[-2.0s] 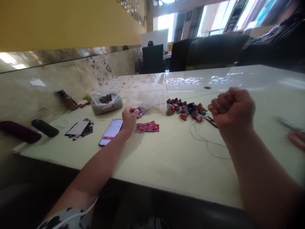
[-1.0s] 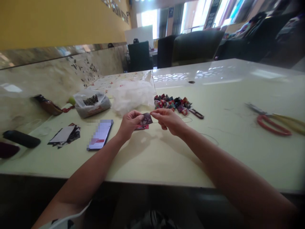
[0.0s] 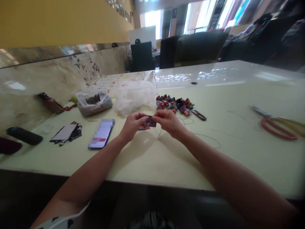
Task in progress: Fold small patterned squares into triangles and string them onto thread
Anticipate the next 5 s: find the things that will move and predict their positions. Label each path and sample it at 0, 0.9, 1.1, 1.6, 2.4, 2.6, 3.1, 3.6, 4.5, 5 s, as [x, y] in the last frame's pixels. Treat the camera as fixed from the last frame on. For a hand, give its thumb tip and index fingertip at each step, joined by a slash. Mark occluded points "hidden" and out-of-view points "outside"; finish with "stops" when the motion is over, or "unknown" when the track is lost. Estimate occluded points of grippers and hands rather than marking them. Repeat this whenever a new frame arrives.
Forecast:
purple patterned fabric square: [151, 122] [148, 120] [148, 120] [148, 120] [149, 121] [148, 121] [149, 123] [149, 125] [140, 116] [133, 111]
needle with long dark thread: [183, 127] [186, 132] [187, 132] [186, 132] [187, 132] [187, 132] [190, 133] [185, 131] [161, 130] hidden
left hand: [150, 117]/[147, 118] [148, 116]/[145, 117] [148, 116]/[146, 117] [149, 117]/[147, 117] [150, 117]/[148, 117] [149, 118]/[147, 118] [150, 118]/[148, 119] [152, 121]/[149, 121] [138, 115]/[139, 115] [130, 110]/[130, 110]
right hand: [151, 118]/[156, 122] [152, 117]/[153, 120] [152, 117]/[152, 120] [153, 117]/[152, 120] [152, 117]/[152, 120] [153, 117]/[151, 120] [152, 118]/[152, 120] [152, 119]/[151, 120] [188, 99]/[189, 103] unknown

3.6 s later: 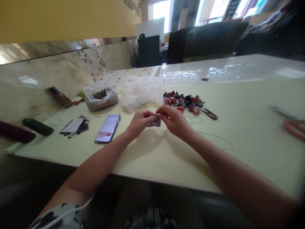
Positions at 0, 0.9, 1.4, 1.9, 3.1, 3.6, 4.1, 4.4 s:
purple patterned fabric square: [155, 122] [146, 112] [139, 107] [140, 104] [146, 108] [144, 108] [141, 107] [149, 109]
needle with long dark thread: [194, 129] [169, 127] hidden hidden hidden [160, 122] [152, 135] [164, 136]
left hand: [159, 117]/[155, 118] [145, 111]/[145, 111] [137, 105]/[137, 105] [136, 103]/[135, 104] [143, 106]/[142, 107] [142, 106]/[142, 106] [140, 105]/[140, 105] [147, 109]/[147, 110]
right hand: [159, 115]/[158, 116] [203, 93]/[203, 98] unknown

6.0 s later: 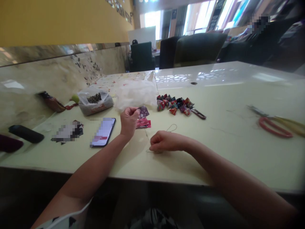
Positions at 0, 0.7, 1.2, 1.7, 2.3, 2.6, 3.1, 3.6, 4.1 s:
purple patterned fabric square: [143, 112] [146, 112] [149, 115] [152, 120] [153, 120] stops
needle with long dark thread: [150, 140] [165, 135] [158, 133] [165, 136] stops
left hand: [139, 109]/[139, 110] [141, 109]/[140, 110] [145, 112]/[144, 112] [150, 116]/[148, 117] [152, 116]/[149, 117] [153, 118]/[150, 119] stops
right hand: [152, 148]/[160, 149] [158, 118]/[155, 117] [146, 138]/[157, 142] [159, 114]/[161, 119] [162, 112]/[162, 115] [159, 118]/[160, 121] stops

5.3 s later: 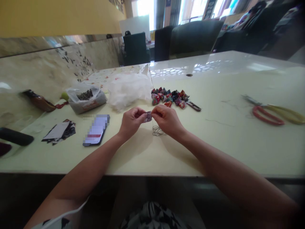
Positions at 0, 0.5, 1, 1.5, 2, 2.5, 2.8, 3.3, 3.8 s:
purple patterned fabric square: [148, 116] [149, 116] [149, 118] [150, 120] [149, 121] [138, 109] [115, 97] [87, 96] [85, 93]
needle with long dark thread: [158, 130] [159, 130] [160, 129] [160, 130] [158, 131] [158, 126] [160, 117] [153, 92] hidden
left hand: [148, 114]/[145, 116] [148, 113]/[145, 114] [148, 114]/[145, 115] [148, 115]/[146, 116] [151, 117]/[147, 119] [135, 105]/[135, 107] [111, 94]/[108, 97] [82, 96]/[77, 97] [81, 92]/[75, 96]
right hand: [153, 114]/[154, 118] [153, 113]/[152, 115] [152, 113]/[151, 115] [152, 114]/[152, 116] [149, 116]/[150, 116] [154, 109]/[154, 110] [171, 94]/[175, 97] [210, 87]/[214, 87] unknown

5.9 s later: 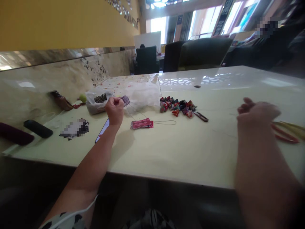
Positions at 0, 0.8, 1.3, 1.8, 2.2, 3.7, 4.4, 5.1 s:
purple patterned fabric square: [125, 101] [148, 108] [136, 107] [141, 107] [147, 109] [135, 108] [156, 118] [157, 120]
needle with long dark thread: [164, 122] [168, 123] [183, 117] [185, 121] [203, 126] stops
left hand: [121, 100]/[121, 101] [143, 108]/[142, 110] [132, 105]/[131, 107] [137, 106]/[135, 107] [142, 108]/[141, 110] [133, 105]/[131, 106] [154, 117]/[151, 116] [156, 118]/[152, 119]
right hand: [247, 88]/[252, 99] [146, 125]/[145, 125] [213, 91]/[223, 98] [188, 98]/[188, 99] [151, 122]/[153, 123] [218, 94]/[220, 95] [160, 116]/[160, 120] [161, 118]/[160, 121]

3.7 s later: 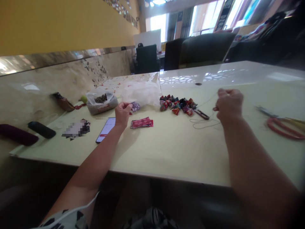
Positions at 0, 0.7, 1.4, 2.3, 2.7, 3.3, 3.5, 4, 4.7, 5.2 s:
purple patterned fabric square: [134, 107] [155, 117] [156, 118] [155, 118] [155, 120] [155, 119] [155, 120] [155, 122] [157, 123] [157, 125]
left hand: [132, 104]/[131, 105] [153, 115]/[150, 115] [155, 116]/[151, 117] [156, 117]/[153, 117] [156, 117]/[153, 117] [155, 116]/[152, 117] [155, 117]/[152, 118] [156, 117]/[153, 118] stops
right hand: [219, 91]/[221, 92] [159, 115]/[160, 118] [160, 116]/[160, 120] [160, 116]/[159, 120] [159, 116]/[157, 118] [158, 116]/[156, 118] [158, 116]/[155, 118] [159, 117]/[156, 118] [159, 117]/[156, 119] [159, 118]/[157, 120]

